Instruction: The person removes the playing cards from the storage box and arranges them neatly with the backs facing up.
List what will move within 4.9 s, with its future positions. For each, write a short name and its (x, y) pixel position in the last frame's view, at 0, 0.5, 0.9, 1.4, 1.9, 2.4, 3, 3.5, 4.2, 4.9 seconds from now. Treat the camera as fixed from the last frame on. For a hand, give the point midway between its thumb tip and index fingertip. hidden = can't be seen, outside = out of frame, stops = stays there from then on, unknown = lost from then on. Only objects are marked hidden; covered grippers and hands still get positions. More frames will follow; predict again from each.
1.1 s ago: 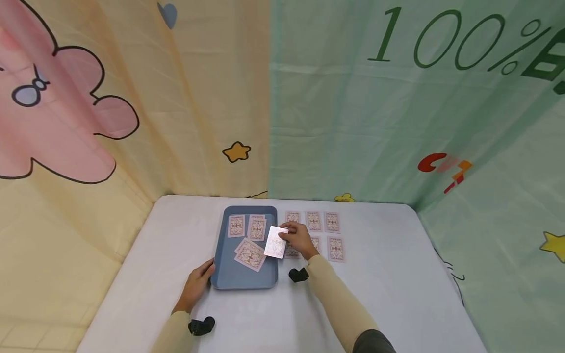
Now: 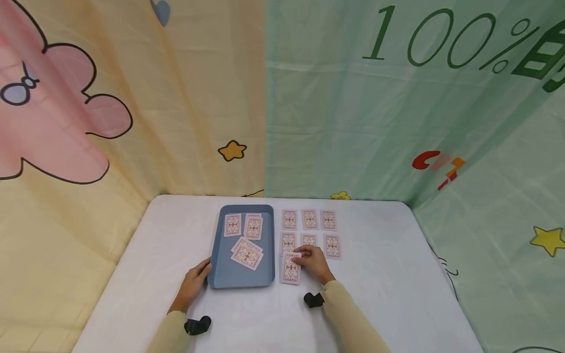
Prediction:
right hand: (291, 258) (288, 264) (288, 264) (290, 263) (275, 249) (254, 227) (237, 220) (236, 218) (233, 220) (227, 223)

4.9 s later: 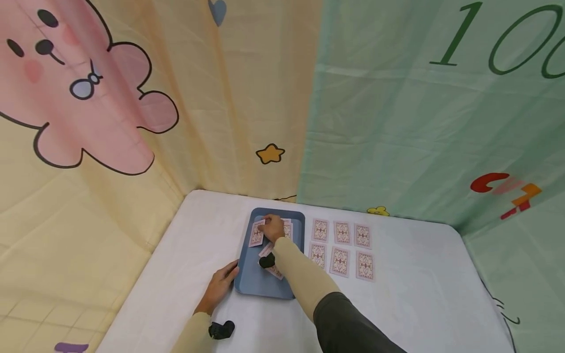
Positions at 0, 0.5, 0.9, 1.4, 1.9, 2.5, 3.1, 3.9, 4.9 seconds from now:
pink-backed playing card: (258, 232) (258, 232) (270, 233) (285, 242) (299, 251) (317, 260) (335, 275) (343, 294) (340, 294)
right hand: (257, 225) (259, 224) (271, 223) (286, 230) (299, 238) (318, 247) (337, 261) (344, 282) (344, 284)

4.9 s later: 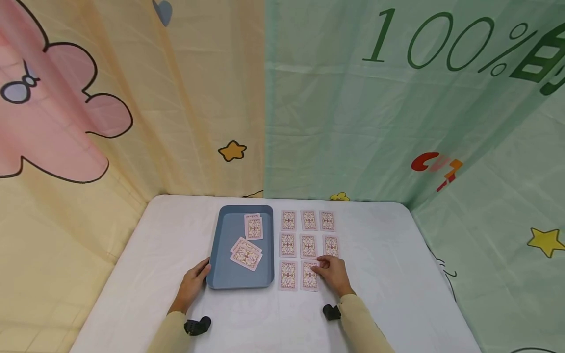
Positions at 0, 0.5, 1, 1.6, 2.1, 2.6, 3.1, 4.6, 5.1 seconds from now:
pink-backed playing card: (246, 256) (246, 256) (246, 256) (246, 256) (246, 256) (246, 257) (248, 261) (277, 253) (303, 258)
right hand: (313, 267) (308, 262) (276, 253) (246, 251) (236, 251) (236, 255) (240, 255) (273, 241) (302, 246)

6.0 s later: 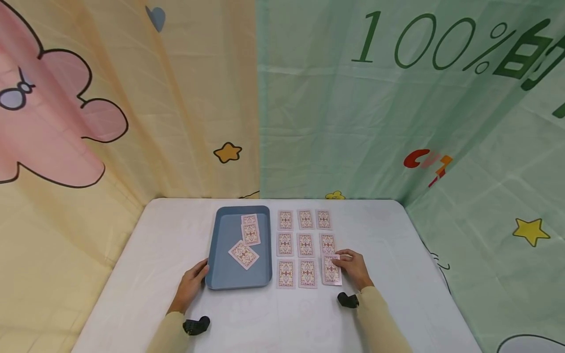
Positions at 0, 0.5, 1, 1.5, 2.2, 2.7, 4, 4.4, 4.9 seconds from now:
right hand: (332, 259) (331, 265) (332, 267) (326, 262) (279, 247) (247, 245) (234, 252) stops

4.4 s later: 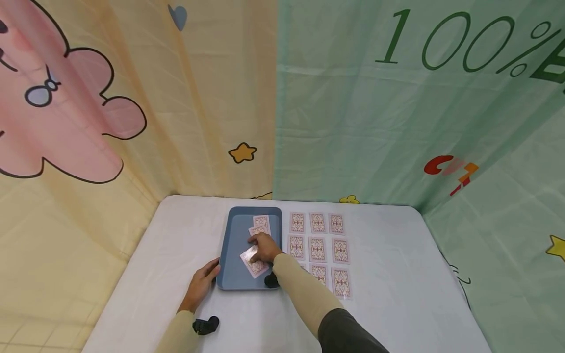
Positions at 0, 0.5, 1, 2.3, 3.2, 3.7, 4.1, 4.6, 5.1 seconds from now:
pink-backed playing card: (254, 262) (255, 262) (255, 260) (280, 241) (318, 230) (341, 229) (354, 226) (359, 227) (359, 226)
right hand: (246, 254) (248, 256) (249, 249) (279, 229) (319, 219) (343, 217) (357, 216) (363, 219) (363, 220)

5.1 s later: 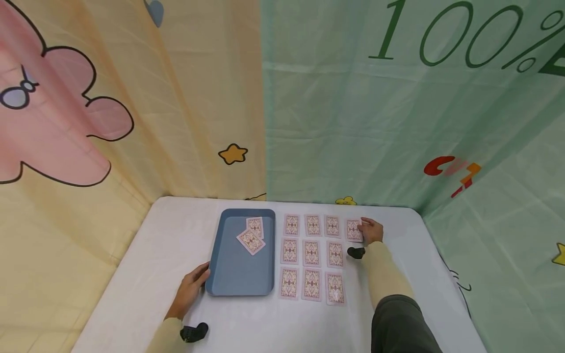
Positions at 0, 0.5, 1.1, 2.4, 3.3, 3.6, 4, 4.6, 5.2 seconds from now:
right hand: (359, 223) (360, 223) (338, 225) (248, 233) (243, 234) (244, 237) (244, 238) (244, 241) (245, 236)

